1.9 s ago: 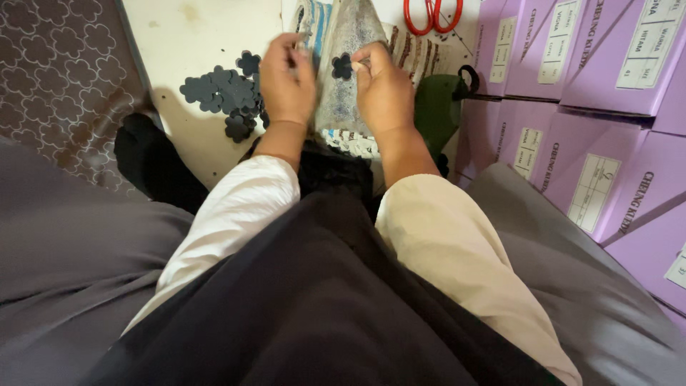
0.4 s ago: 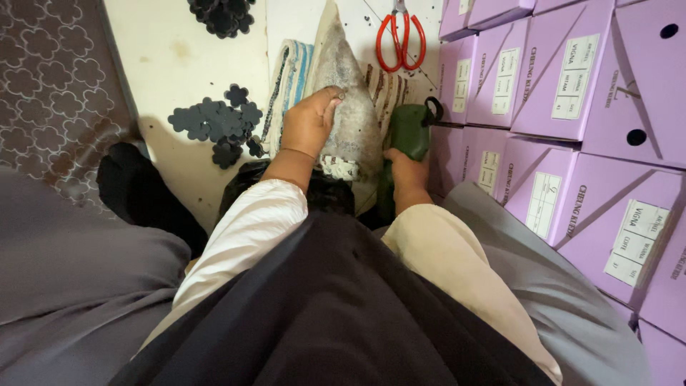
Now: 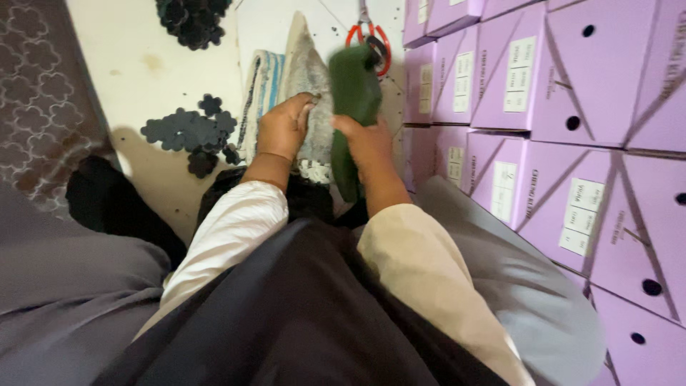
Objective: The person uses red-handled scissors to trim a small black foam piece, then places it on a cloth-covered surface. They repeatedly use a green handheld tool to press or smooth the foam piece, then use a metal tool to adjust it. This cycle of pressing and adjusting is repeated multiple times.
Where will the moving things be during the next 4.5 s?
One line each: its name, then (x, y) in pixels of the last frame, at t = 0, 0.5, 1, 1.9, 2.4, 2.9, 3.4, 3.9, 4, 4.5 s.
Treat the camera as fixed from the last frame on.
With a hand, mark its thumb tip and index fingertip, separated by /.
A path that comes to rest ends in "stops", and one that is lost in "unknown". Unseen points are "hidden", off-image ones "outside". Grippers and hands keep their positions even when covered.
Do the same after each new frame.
green plastic shoe last with black strap: (354, 102) (334, 107) (344, 91) (327, 113) (325, 119) stops
right hand: (337, 121)/(351, 110) (318, 133)/(354, 106) (325, 128)/(357, 89) (315, 146)/(354, 109) (313, 147)/(349, 110) (309, 147)/(350, 109) (311, 145)/(345, 108) (310, 146)/(337, 101) (305, 148)/(339, 113) (312, 145)/(344, 107)

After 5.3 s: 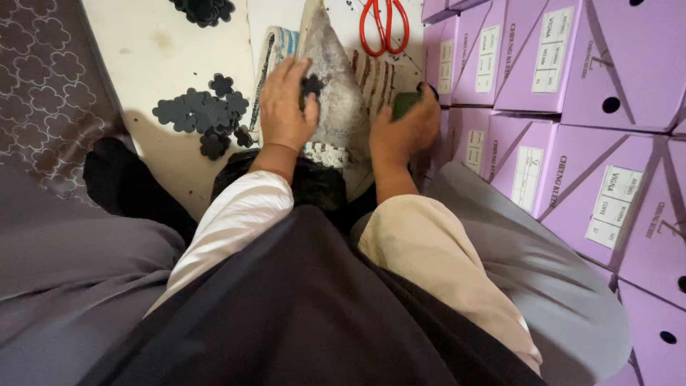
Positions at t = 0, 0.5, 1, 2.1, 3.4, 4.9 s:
green plastic shoe last with black strap: (407, 110) (408, 128) stops
thin metal punch tool: hidden (329, 85) (333, 87) (345, 73) (367, 83) (376, 95)
black foam flower piece: (312, 85) (316, 87) (319, 84) (335, 59) (276, 7) outside
left hand: (307, 95)/(305, 66) (300, 93)/(303, 75) (303, 92)/(308, 79) (329, 60)/(333, 54) (280, 8)/(277, 9) (211, 69)/(201, 64)
right hand: (388, 108)/(426, 86) (327, 92)/(326, 74) (337, 91)/(338, 83) (352, 83)/(353, 85) (368, 78)/(354, 89) (370, 96)/(367, 104)

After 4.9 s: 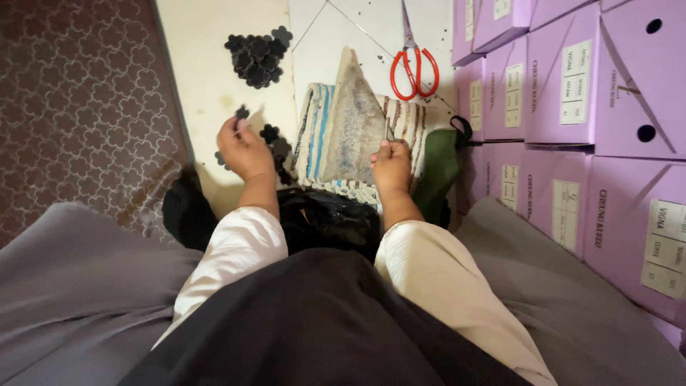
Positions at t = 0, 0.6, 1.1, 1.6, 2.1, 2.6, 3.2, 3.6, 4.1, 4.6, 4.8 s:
thin metal punch tool: (388, 134) (387, 127) (381, 121) (379, 112) (380, 113) (379, 112) (372, 111) (359, 111) stops
black foam flower piece: (242, 114) (349, 122) (345, 119) (350, 118) (347, 118) (352, 112) (345, 109) stops
left hand: (241, 121)/(234, 118) (339, 132)/(343, 111) (340, 131)/(339, 110) (341, 118)/(341, 118) (346, 124)/(343, 113) (346, 115)/(346, 114) (343, 118)/(323, 85) (338, 116)/(314, 87) (338, 116)/(312, 87) (333, 121)/(324, 99) (338, 115)/(334, 107)
right hand: (382, 135)/(380, 143) (383, 128)/(381, 136) (375, 122)/(378, 118) (379, 112)/(380, 106) (381, 113)/(382, 107) (380, 116)/(382, 109) (377, 110)/(376, 110) (361, 112)/(362, 107) (353, 114)/(353, 109) stops

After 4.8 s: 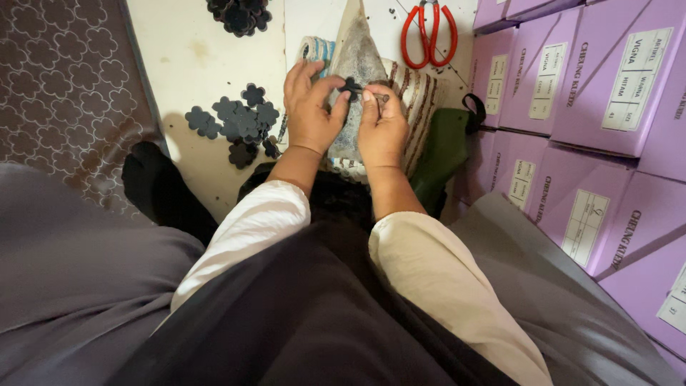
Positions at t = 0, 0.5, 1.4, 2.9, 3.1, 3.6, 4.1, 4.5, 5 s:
green plastic shoe last with black strap: (443, 147) (443, 147) (443, 147) (443, 147) (443, 147) (443, 147) (440, 150) (440, 151) (429, 112)
thin metal punch tool: (370, 93) (368, 89) (370, 93) (364, 91) (360, 89) (357, 87) (344, 94) (335, 87) (339, 100)
left hand: (344, 97)/(341, 87) (338, 113)/(331, 78) (340, 100)/(343, 93) (342, 100)/(345, 80) (351, 93)/(352, 74) (350, 92)/(352, 66) (344, 96)/(342, 86) (338, 91)/(335, 82) (336, 102)/(337, 95)
right hand: (367, 93)/(368, 89) (365, 91)/(365, 86) (367, 93)/(369, 89) (357, 90)/(362, 87) (355, 87)/(359, 84) (352, 86)/(355, 82) (432, 158)/(455, 167) (426, 149)/(432, 158) (392, 123)/(391, 124)

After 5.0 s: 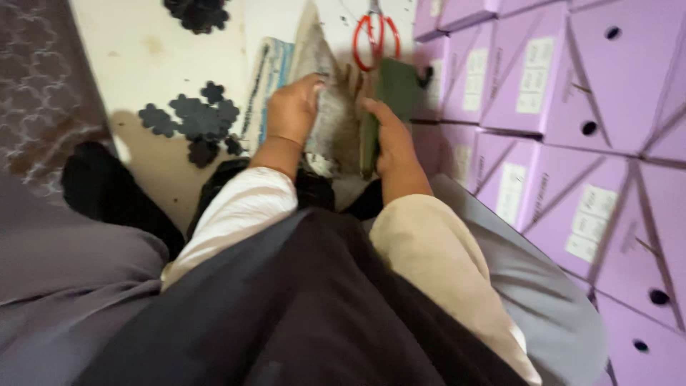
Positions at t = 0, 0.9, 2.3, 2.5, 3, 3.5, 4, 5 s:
green plastic shoe last with black strap: (390, 102) (391, 65) (342, 92) (370, 59) (349, 77) (347, 90) (347, 93) (336, 101)
right hand: (369, 102)/(365, 106) (328, 108)/(357, 75) (326, 134)/(365, 94) (337, 106)/(395, 67) (328, 120)/(374, 76) (329, 130)/(372, 84) (327, 128)/(369, 85) (322, 141)/(360, 100)

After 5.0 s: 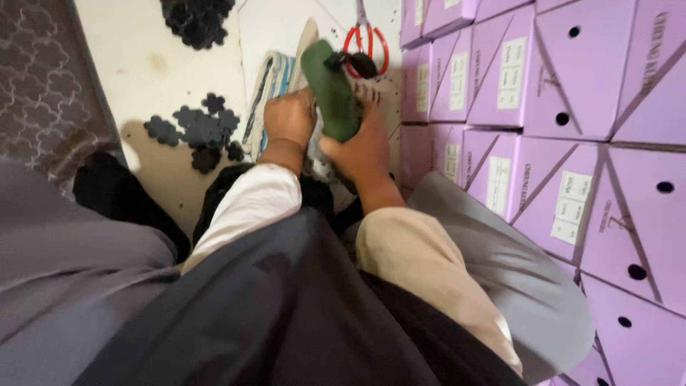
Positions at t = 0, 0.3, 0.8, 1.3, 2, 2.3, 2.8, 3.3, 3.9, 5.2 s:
green plastic shoe last with black strap: (334, 102) (370, 81) (387, 126) (395, 141) stops
thin metal punch tool: hidden (320, 92) (317, 91) (321, 86) (328, 80) (329, 64) (337, 66) (325, 78) (342, 106) (348, 135)
black foam flower piece: hidden hidden hidden (313, 92) (315, 71) (316, 49) (327, 50) (295, 36) (217, 1) hidden
left hand: (313, 92)/(314, 94) (316, 94)/(318, 91) (314, 96)/(313, 85) (303, 105)/(301, 81) (317, 84)/(309, 70) (319, 58)/(316, 42) (322, 57)/(319, 51) (294, 45)/(286, 36) outside (174, 143)/(168, 147)
right hand: (323, 139)/(356, 101) (326, 119)/(342, 91) (363, 138)/(393, 127) (351, 113)/(361, 82) (334, 94)/(336, 87) (337, 85)/(341, 82) (343, 80)/(345, 80) (335, 82)/(324, 97) (345, 105)/(335, 116) (346, 140)/(340, 147)

